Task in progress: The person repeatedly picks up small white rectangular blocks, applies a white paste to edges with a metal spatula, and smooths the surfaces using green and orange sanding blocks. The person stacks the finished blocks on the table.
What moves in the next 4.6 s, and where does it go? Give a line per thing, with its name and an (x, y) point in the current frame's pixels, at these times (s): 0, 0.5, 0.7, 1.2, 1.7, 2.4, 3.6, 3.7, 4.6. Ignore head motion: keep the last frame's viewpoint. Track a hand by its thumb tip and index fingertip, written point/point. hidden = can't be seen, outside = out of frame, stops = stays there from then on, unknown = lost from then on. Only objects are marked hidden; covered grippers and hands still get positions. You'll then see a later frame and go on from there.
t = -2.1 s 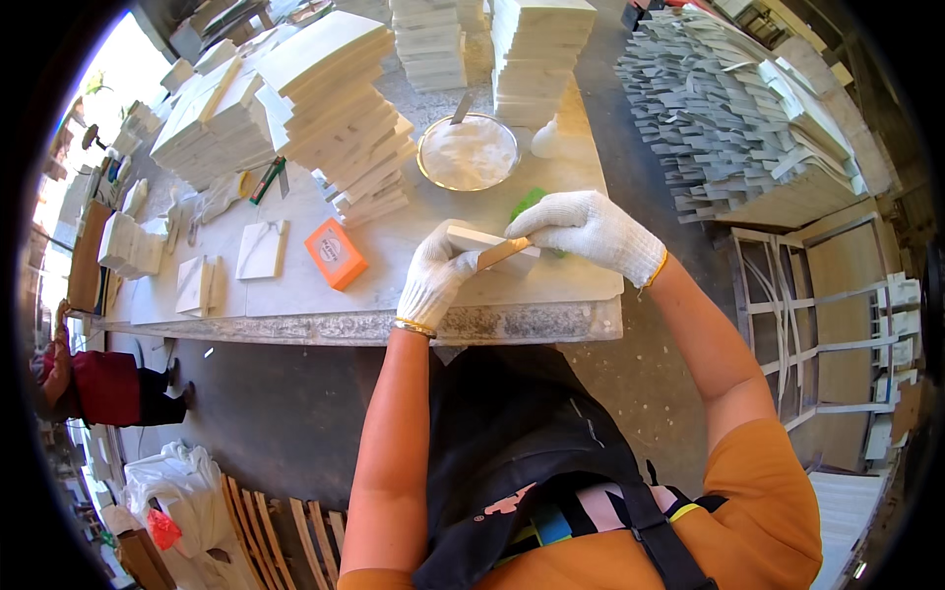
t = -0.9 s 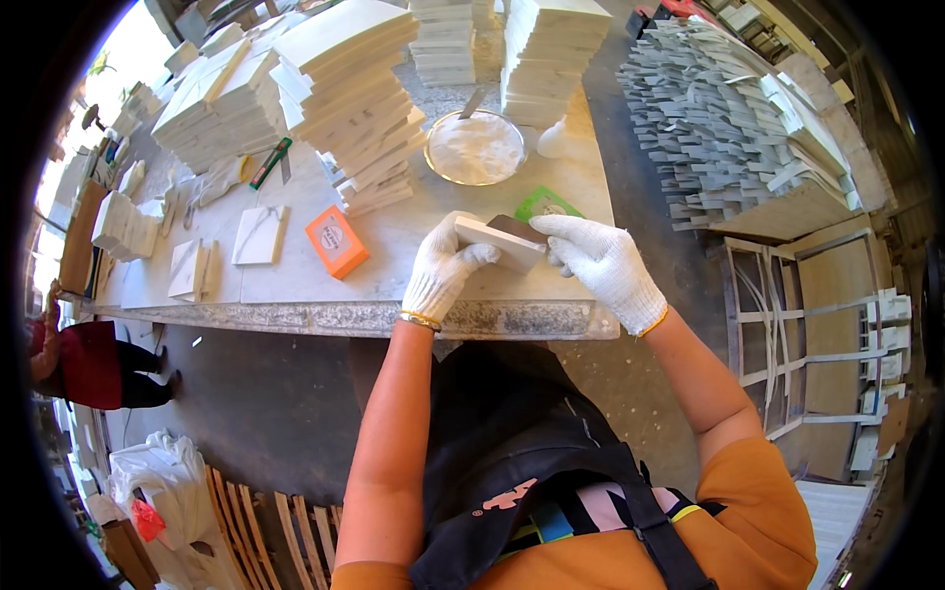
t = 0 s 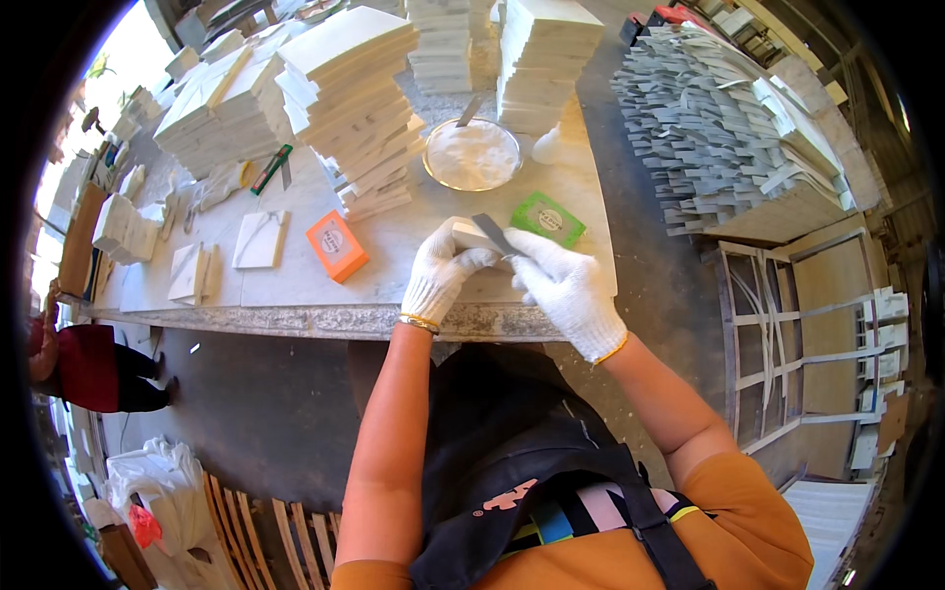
small white square marble tile: (481, 240) (502, 248) (500, 247) (499, 246) (504, 310) (504, 353) (511, 370) (509, 370) (504, 357)
flat metal spatula blade: (496, 235) (544, 226) (532, 228) (555, 222) (519, 266) (591, 292) (533, 361) (531, 355) (527, 320)
left hand: (495, 253)/(486, 233) (496, 255)/(486, 234) (495, 255)/(484, 234) (493, 252)/(484, 232) (501, 305)/(492, 282) (495, 347)/(492, 330) (502, 379)/(489, 357) stops
right hand: (526, 259)/(518, 235) (567, 252)/(559, 226) (556, 256)/(548, 231) (568, 261)/(568, 225) (555, 305)/(547, 267) (621, 312)/(610, 293) (567, 350)/(546, 339) (568, 349)/(546, 337) (561, 342)/(546, 320)

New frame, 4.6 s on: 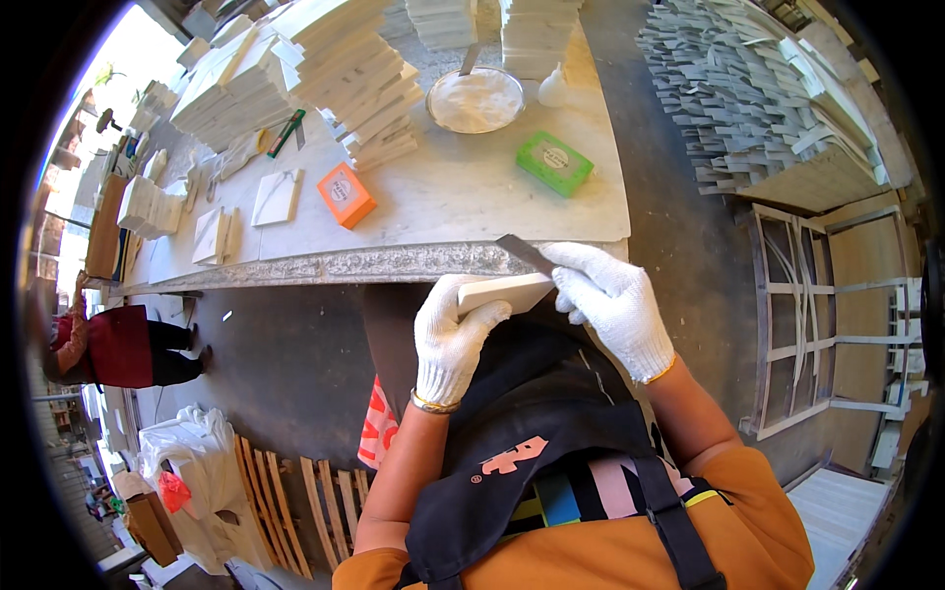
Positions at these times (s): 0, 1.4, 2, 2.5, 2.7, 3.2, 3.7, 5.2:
small white square marble tile: (505, 294) (513, 308) (517, 296) (485, 289) (487, 300) (466, 298) (460, 302) (465, 310)
flat metal spatula blade: (526, 254) (597, 253) (534, 293) (539, 273) (547, 241) (555, 293) (495, 113) (496, 109)
left hand: (503, 309)/(491, 292) (488, 292)/(500, 278) (427, 277)/(490, 263) (464, 302)/(468, 270) (461, 302)/(468, 273) (435, 296)/(456, 266) (446, 303)/(443, 269) (438, 302)/(444, 279)
right hand: (562, 276)/(547, 255) (611, 270)/(604, 262) (557, 297)/(549, 292) (563, 278)/(554, 275) (573, 249)/(566, 241) (588, 292)/(575, 282) (521, 105)/(518, 94) (521, 307)/(490, 302)

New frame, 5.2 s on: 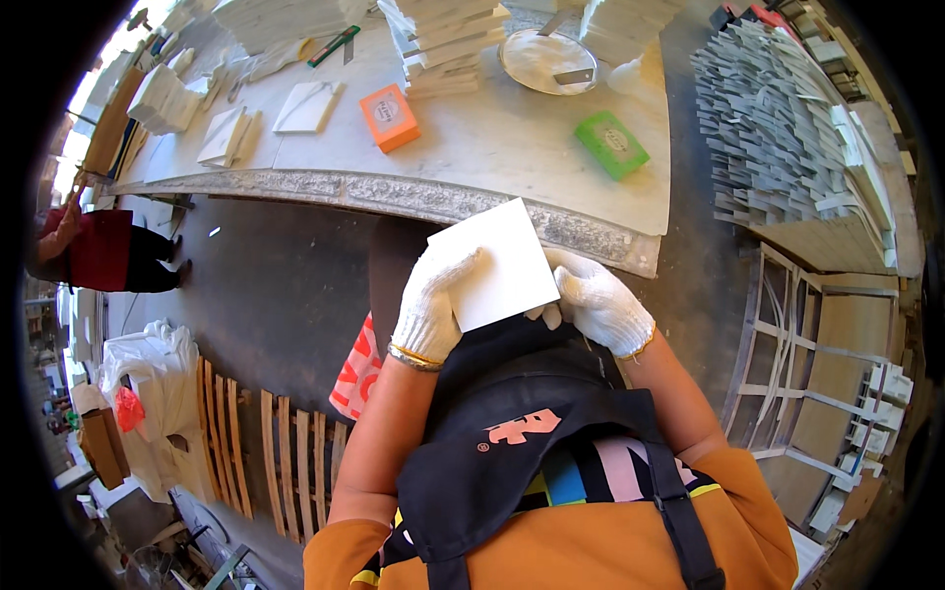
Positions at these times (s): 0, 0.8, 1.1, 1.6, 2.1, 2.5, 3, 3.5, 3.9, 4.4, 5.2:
small white square marble tile: (495, 264) (525, 255) (534, 256) (557, 258) (554, 263) (546, 264) (542, 268) (557, 275) (557, 276) (544, 283) (556, 246)
left hand: (468, 249)/(476, 228) (441, 215)/(505, 220) (466, 221)/(515, 222) (514, 256)/(529, 232) (508, 255)/(524, 236) (513, 259)/(520, 237) (515, 264)/(513, 232) (529, 278)/(528, 235) (531, 277)/(530, 235) (529, 274)/(528, 238) (485, 237)/(531, 248)
right hand: (562, 273)/(519, 262) (571, 259)/(551, 259) (578, 261)/(559, 256) (598, 267)/(581, 253) (595, 274)/(578, 262) (584, 281)/(569, 267) (566, 326)/(560, 292) (592, 289)/(584, 263) (591, 291)/(583, 270) (588, 286)/(574, 277) (602, 262)/(580, 256)

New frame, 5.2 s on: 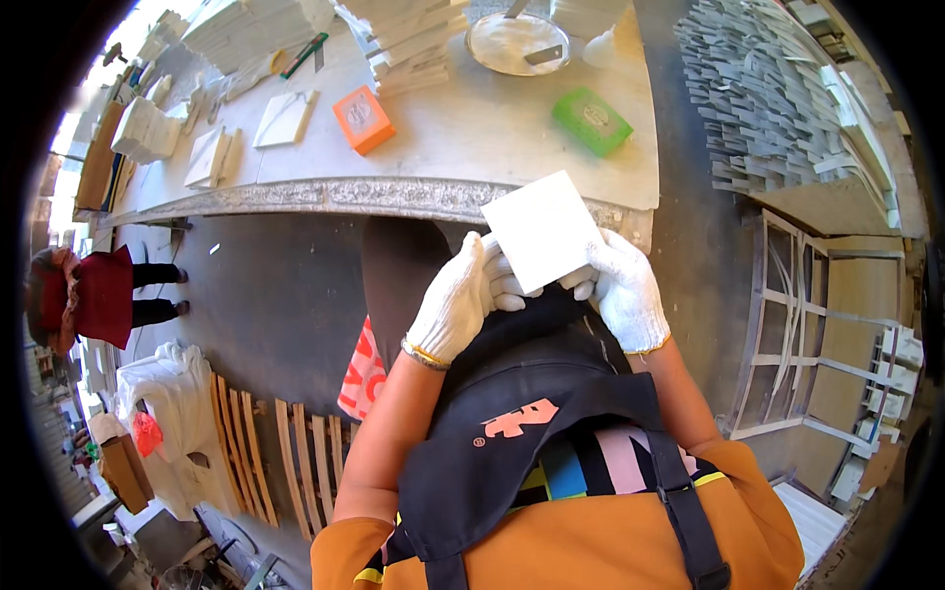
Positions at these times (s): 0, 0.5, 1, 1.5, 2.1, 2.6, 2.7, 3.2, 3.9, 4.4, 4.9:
small white square marble tile: (543, 232) (541, 232) (534, 248) (534, 256) (534, 251) (518, 244) (511, 242) (473, 158) (492, 103) stops
left hand: (469, 229)/(520, 235) (494, 240)/(521, 241) (505, 258)/(510, 238) (504, 266)/(509, 241) (499, 254)/(511, 241) (490, 247)/(500, 231) (489, 244)/(498, 225) (458, 154)/(459, 139) (480, 96)/(478, 89) stops
right hand: (592, 243)/(570, 239) (586, 246)/(567, 241) (566, 294)/(563, 268) (570, 296)/(564, 276) (572, 274)/(561, 272) (557, 267)/(549, 268) (550, 265)/(542, 264) (611, 96)/(602, 100) (566, 58)/(556, 53) (582, 55)/(575, 53) (582, 52)/(573, 52)

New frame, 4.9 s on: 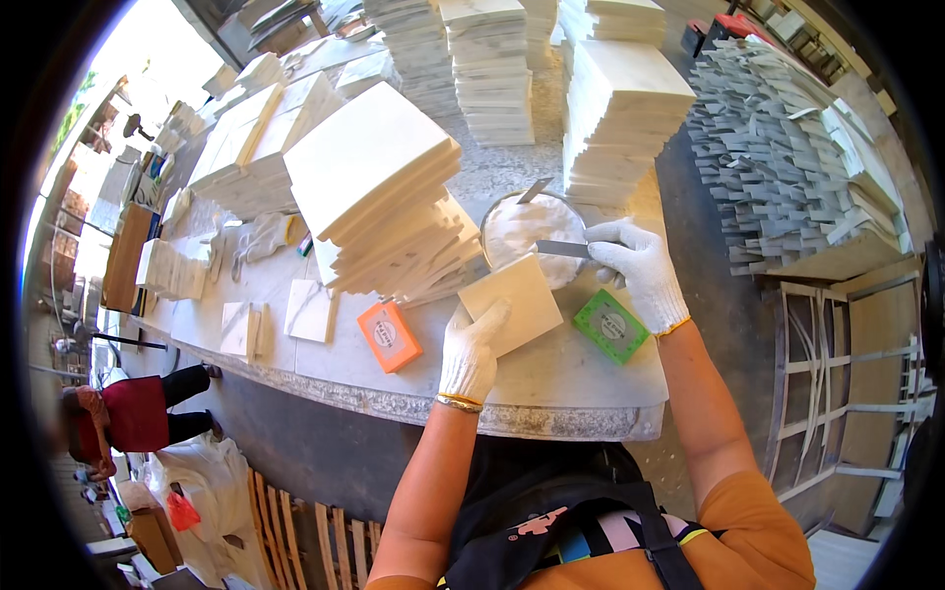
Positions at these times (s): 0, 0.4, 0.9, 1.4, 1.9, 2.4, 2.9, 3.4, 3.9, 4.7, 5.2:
flat metal spatula blade: (563, 249) (562, 249) (559, 249) (558, 246) (556, 246) (551, 246) (553, 248) (557, 253) (580, 263) (597, 250) (586, 264)
left hand: (503, 301)/(496, 283) (502, 302)/(495, 283) (500, 301)/(493, 282) (497, 300)/(491, 281) (494, 300)/(490, 282) (495, 300)/(491, 281) (495, 300)/(492, 282) (492, 299)/(488, 281) (512, 291)/(511, 273) stops
right hand: (599, 247)/(589, 239) (602, 250)/(591, 242) (597, 254)/(588, 241) (593, 250)/(586, 238) (590, 244)/(580, 234) (587, 250)/(579, 238) (594, 252)/(585, 239) (603, 252)/(593, 244) (612, 245)/(611, 241) (627, 232)/(628, 220) (639, 239)/(639, 218)

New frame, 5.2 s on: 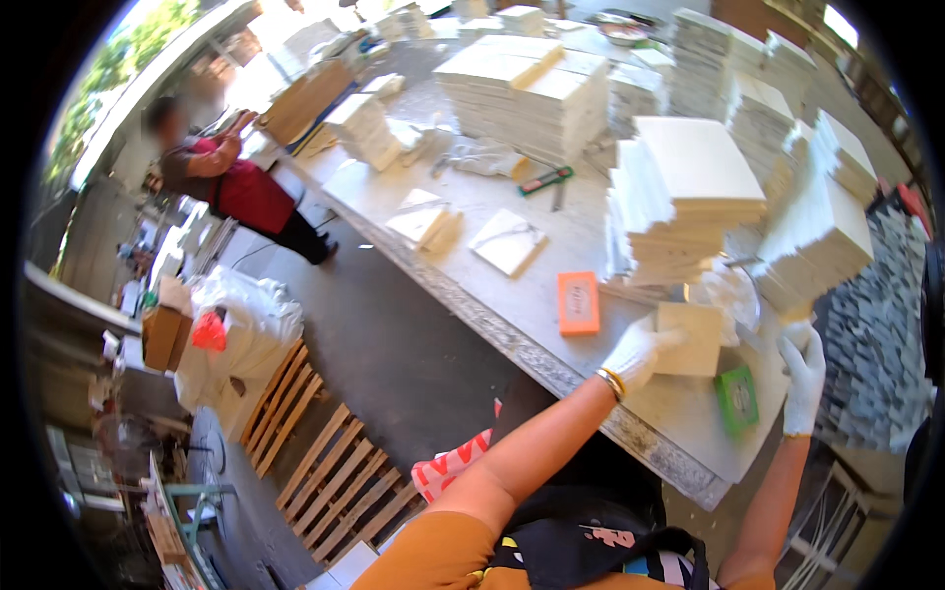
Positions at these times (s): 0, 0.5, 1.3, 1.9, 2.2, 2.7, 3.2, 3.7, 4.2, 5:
flat metal spatula blade: (749, 339) (749, 339) (749, 339) (749, 339) (749, 339) (749, 339) (749, 339) (742, 329) (744, 310) (741, 311)
small white squeeze bottle: (796, 336) (763, 331) (754, 332) (754, 332) (753, 331) (789, 326) (777, 334) (781, 328) hidden hidden
right hand: (784, 341)/(791, 325) (759, 344)/(762, 322) (750, 342)/(757, 322) (748, 343)/(756, 323) (749, 342)/(756, 323) (785, 333)/(785, 316) (768, 341)/(774, 328) (759, 344)/(761, 334) (762, 321)/(759, 312) (763, 322)/(758, 310)

